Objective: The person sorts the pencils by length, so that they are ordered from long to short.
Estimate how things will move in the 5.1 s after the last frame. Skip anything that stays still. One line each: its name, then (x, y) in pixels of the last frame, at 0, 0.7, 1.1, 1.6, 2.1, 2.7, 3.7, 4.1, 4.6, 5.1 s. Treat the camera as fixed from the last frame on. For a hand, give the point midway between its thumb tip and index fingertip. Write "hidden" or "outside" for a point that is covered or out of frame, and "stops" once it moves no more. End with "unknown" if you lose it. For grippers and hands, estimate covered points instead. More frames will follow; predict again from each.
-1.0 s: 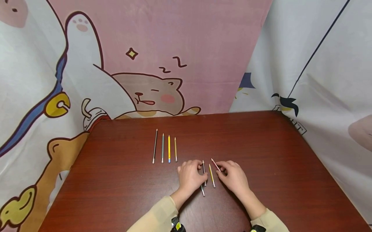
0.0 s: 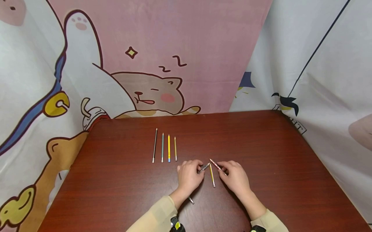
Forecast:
red pencil: (219, 168) (219, 163) (216, 160) (203, 156) (192, 152) (184, 150) (182, 149) (181, 149) (179, 144) (179, 144)
short black pencil: (201, 171) (199, 167) (196, 168) (187, 164) (177, 162) (172, 161) (169, 159) (171, 158) (175, 157) (179, 156)
left hand: (207, 169) (205, 167) (201, 166) (191, 162) (181, 158) (175, 158) (173, 156) (175, 155) (178, 154) (183, 152)
right hand: (224, 168) (224, 165) (220, 161) (208, 156) (197, 152) (189, 149) (185, 147) (186, 147) (189, 149) (196, 151)

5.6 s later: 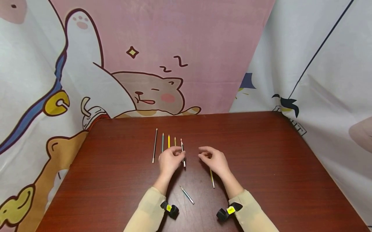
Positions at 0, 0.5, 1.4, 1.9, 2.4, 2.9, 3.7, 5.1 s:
left hand: (187, 151) (191, 149) (192, 147) (193, 148) (192, 147) (189, 150) (186, 165) (184, 191)
right hand: (203, 153) (210, 155) (218, 160) (219, 160) (219, 162) (218, 165) (218, 168) (218, 172)

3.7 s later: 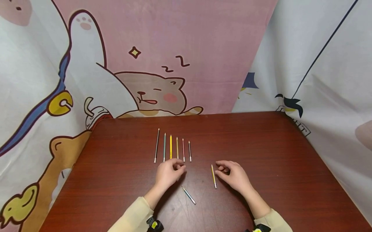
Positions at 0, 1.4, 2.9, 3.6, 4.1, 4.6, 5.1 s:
short blue pencil: (189, 195) (189, 195) (193, 193) (194, 191) (193, 185) stops
left hand: (188, 165) (186, 191) (200, 193) (198, 189) (197, 187) (197, 186) (195, 185)
right hand: (220, 169) (220, 173) (217, 174) (216, 175) (217, 174) stops

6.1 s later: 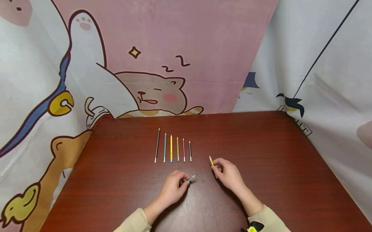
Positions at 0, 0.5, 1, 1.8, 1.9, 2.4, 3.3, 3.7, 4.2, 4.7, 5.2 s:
short yellow pencil: (213, 167) (206, 161) (200, 154) (196, 152) (196, 152) (196, 152) (195, 147) stops
short blue pencil: (189, 182) (187, 178) (186, 173) (186, 169) (186, 169) (187, 167) (193, 159) (196, 156) (199, 153) (201, 152) (203, 152)
left hand: (193, 182) (191, 179) (190, 174) (191, 171) (191, 170) (191, 168) (198, 159) (200, 156) (203, 152) (206, 151) (208, 152)
right hand: (217, 167) (210, 160) (204, 153) (200, 150) (200, 150) (201, 150) (209, 155) (213, 159) (217, 163) (221, 164) (223, 164)

